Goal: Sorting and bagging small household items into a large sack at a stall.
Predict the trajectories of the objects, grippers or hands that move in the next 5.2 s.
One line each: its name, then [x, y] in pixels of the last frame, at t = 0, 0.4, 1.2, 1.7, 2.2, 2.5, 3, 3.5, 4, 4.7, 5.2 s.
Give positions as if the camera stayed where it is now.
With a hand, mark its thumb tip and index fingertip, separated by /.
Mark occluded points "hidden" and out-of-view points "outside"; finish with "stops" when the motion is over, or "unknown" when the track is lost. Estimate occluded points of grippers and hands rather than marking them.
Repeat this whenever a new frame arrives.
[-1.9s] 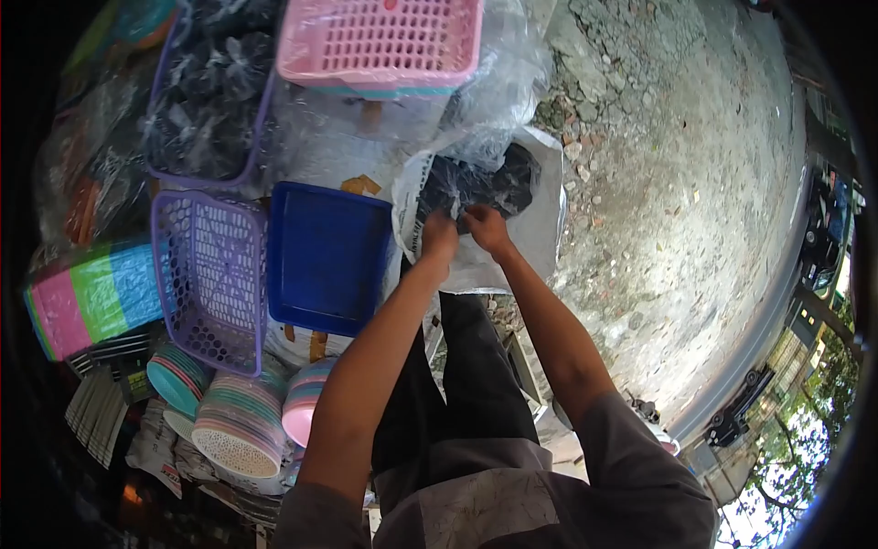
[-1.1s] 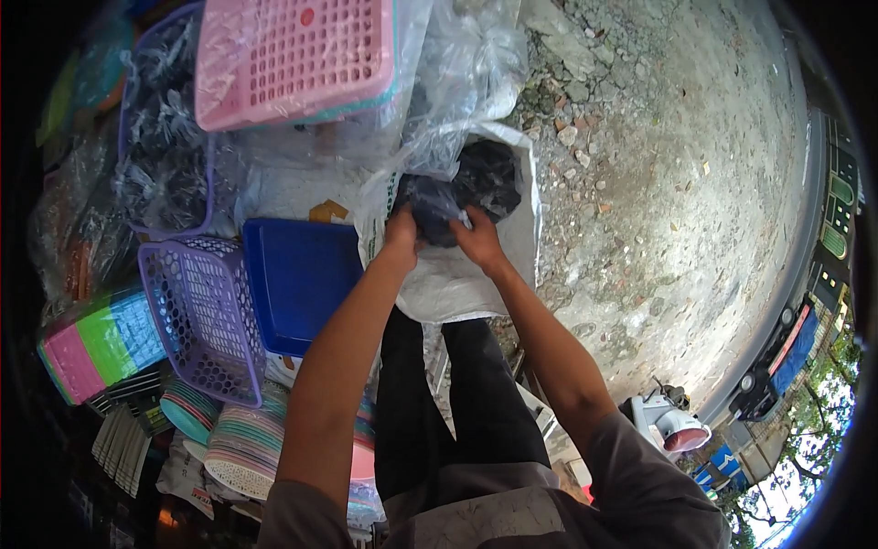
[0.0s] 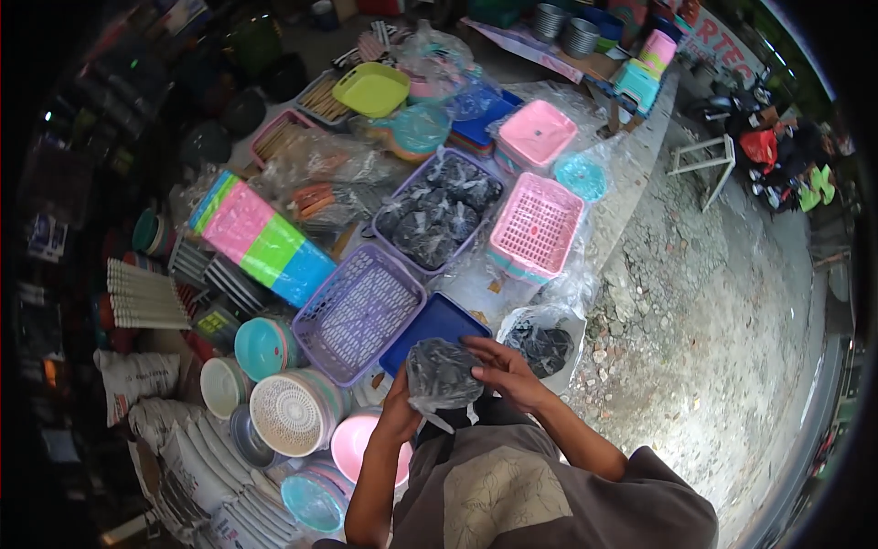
clear bag of black items: [443, 375] [394, 397] [432, 347] [428, 358] [421, 355] [421, 354] [393, 341] [410, 310] [426, 213] [419, 194] [419, 194]
left hand: [420, 377]/[424, 354] [372, 386]/[390, 372] [373, 379]/[382, 341] [386, 382]/[381, 361] [376, 379]/[372, 361] [386, 388]/[371, 358] [350, 347]/[357, 330] [382, 314]/[387, 300] [410, 212]/[405, 209] [441, 300]/[446, 300] [512, 361]/[514, 358]
right hand: [477, 370]/[464, 342] [403, 390]/[393, 365] [436, 334]/[425, 315] [408, 340]/[399, 330] [394, 346]/[392, 340] [395, 345]/[393, 341] [405, 310]/[401, 297] [428, 268]/[426, 263] [436, 190]/[436, 195] [471, 288]/[468, 288] [526, 364]/[525, 363]

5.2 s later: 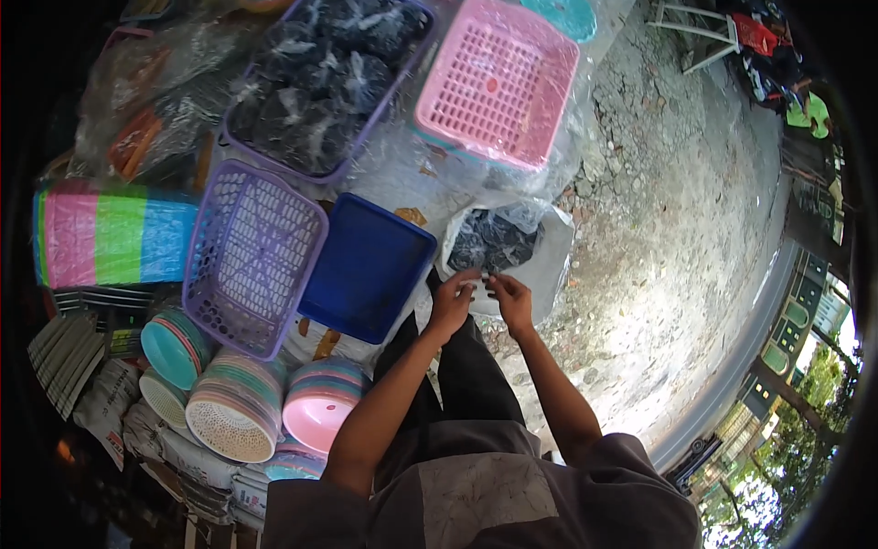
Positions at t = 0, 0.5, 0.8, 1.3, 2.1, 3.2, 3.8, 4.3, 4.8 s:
clear bag of black items: hidden [463, 240] [463, 243] [475, 243] [529, 335] [297, 511] [254, 489] [257, 341] [317, 68]
left hand: [471, 283]/[472, 274] [485, 247]/[479, 238] [472, 239]/[465, 229] [467, 238]/[461, 236] [487, 358]/[482, 315] [270, 467]/[269, 432] [240, 460]/[248, 420] [236, 352]/[229, 326] [311, 96]/[296, 90]
right hand: [490, 281]/[488, 274] [498, 243]/[504, 236] [497, 240]/[503, 230] [500, 247]/[501, 238] [558, 338]/[555, 326] outside/[294, 520] [290, 503]/[274, 480] [282, 290]/[278, 262] [330, 50]/[347, 40]

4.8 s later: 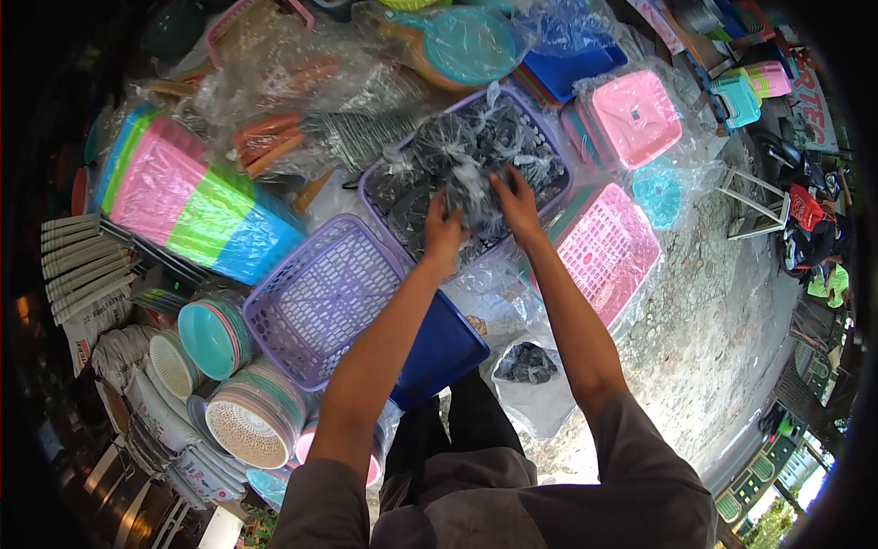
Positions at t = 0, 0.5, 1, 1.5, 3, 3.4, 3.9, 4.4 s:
clear bag of black items: hidden hidden [550, 376] [541, 359] [532, 480] [448, 534] [402, 523] [443, 539]
left hand: [459, 211]/[443, 192] [455, 287]/[449, 266] [512, 401]/[515, 387] [525, 379]/[521, 369] [503, 493]/[513, 456] [403, 526]/[440, 498] [353, 494]/[395, 487] outside/[392, 526]
right hand: [490, 179]/[501, 169] [492, 259]/[500, 238] [516, 397]/[518, 386] [539, 371]/[546, 369] [564, 493]/[562, 484] [503, 548]/[497, 517] [445, 529]/[425, 509] [450, 534]/[428, 488]

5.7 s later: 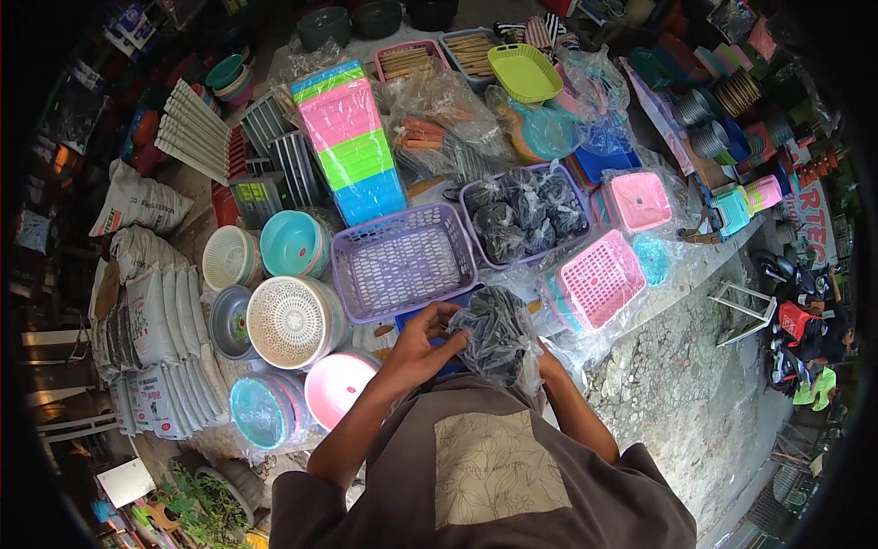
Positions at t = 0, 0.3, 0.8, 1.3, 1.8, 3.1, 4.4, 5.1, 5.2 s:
clear bag of black items: [495, 336] [485, 327] [504, 306] [539, 244] [537, 234] hidden hidden hidden hidden
clear bag of black items: hidden hidden hidden [540, 343] hidden [523, 371] [543, 392] [505, 391] [482, 389]
left hand: [461, 337]/[462, 314] [451, 323]/[460, 307] [470, 296]/[492, 298] [531, 252]/[527, 247] [520, 264]/[518, 262] [524, 386]/[519, 383] [510, 374]/[519, 384] [476, 378]/[480, 349] [443, 367]/[456, 350]
right hand: [496, 346]/[496, 315] [502, 333]/[504, 307] [540, 303]/[537, 289] [552, 248]/[555, 248] [522, 258]/[528, 252] [523, 391]/[529, 396] [540, 408]/[539, 403] [520, 390]/[511, 357] [502, 387]/[491, 353]

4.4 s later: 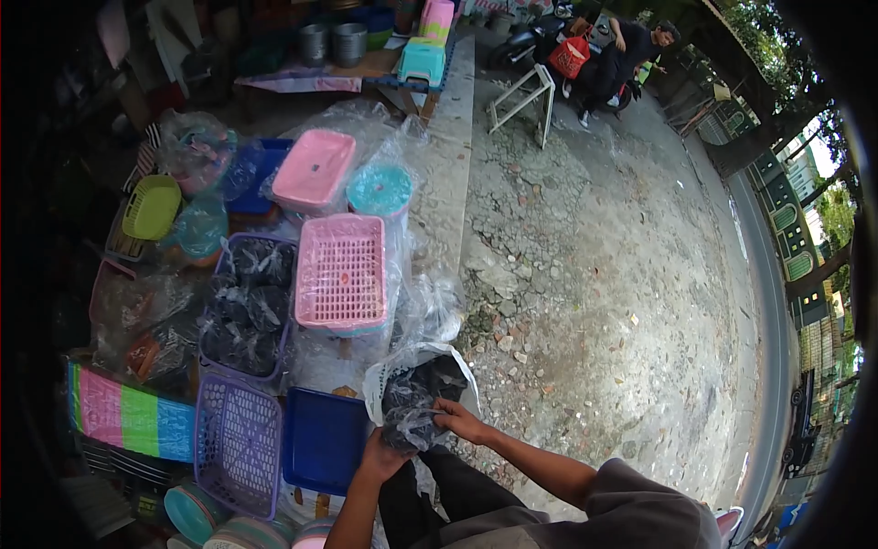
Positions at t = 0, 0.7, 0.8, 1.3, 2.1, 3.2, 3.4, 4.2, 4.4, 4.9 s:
clear bag of black items: [410, 419] [291, 534] outside outside outside [230, 548] [233, 537] [215, 547] [218, 547] [225, 525]
left hand: [383, 428]/[402, 423] [289, 528]/[272, 498] [262, 545]/[259, 520] outside [242, 528]/[244, 511] [227, 536]/[230, 510] [236, 545]/[220, 523] [208, 540]/[206, 523] [223, 526]/[234, 507] [225, 518]/[238, 500]
right hand: [435, 422]/[431, 419] [323, 504]/[302, 473] [305, 519]/[284, 489] [301, 531]/[266, 507] [252, 497]/[235, 496] [251, 495]/[226, 477] [265, 488]/[243, 473] [245, 498]/[236, 494] [228, 513]/[226, 510] [242, 479]/[235, 472]

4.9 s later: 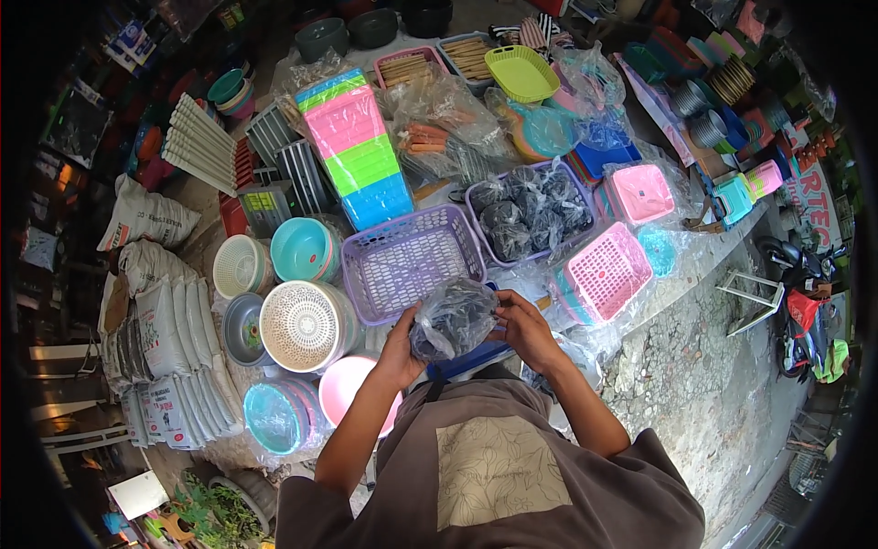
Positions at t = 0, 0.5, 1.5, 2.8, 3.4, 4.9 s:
clear bag of black items: [454, 320] [491, 300] [567, 212] hidden hidden hidden
clear bag of black items: hidden hidden [565, 324] [536, 397] [540, 393] [540, 343]
left hand: [413, 305]/[438, 308] [474, 304]/[466, 284] [554, 233]/[552, 225] [542, 389]/[538, 387] [538, 389]/[537, 387] [511, 338]/[515, 321]
right hand: [501, 311]/[492, 300] [511, 301]/[515, 279] [570, 218]/[576, 209] [549, 402]/[556, 399] [539, 405]/[540, 404] [558, 326]/[542, 316]

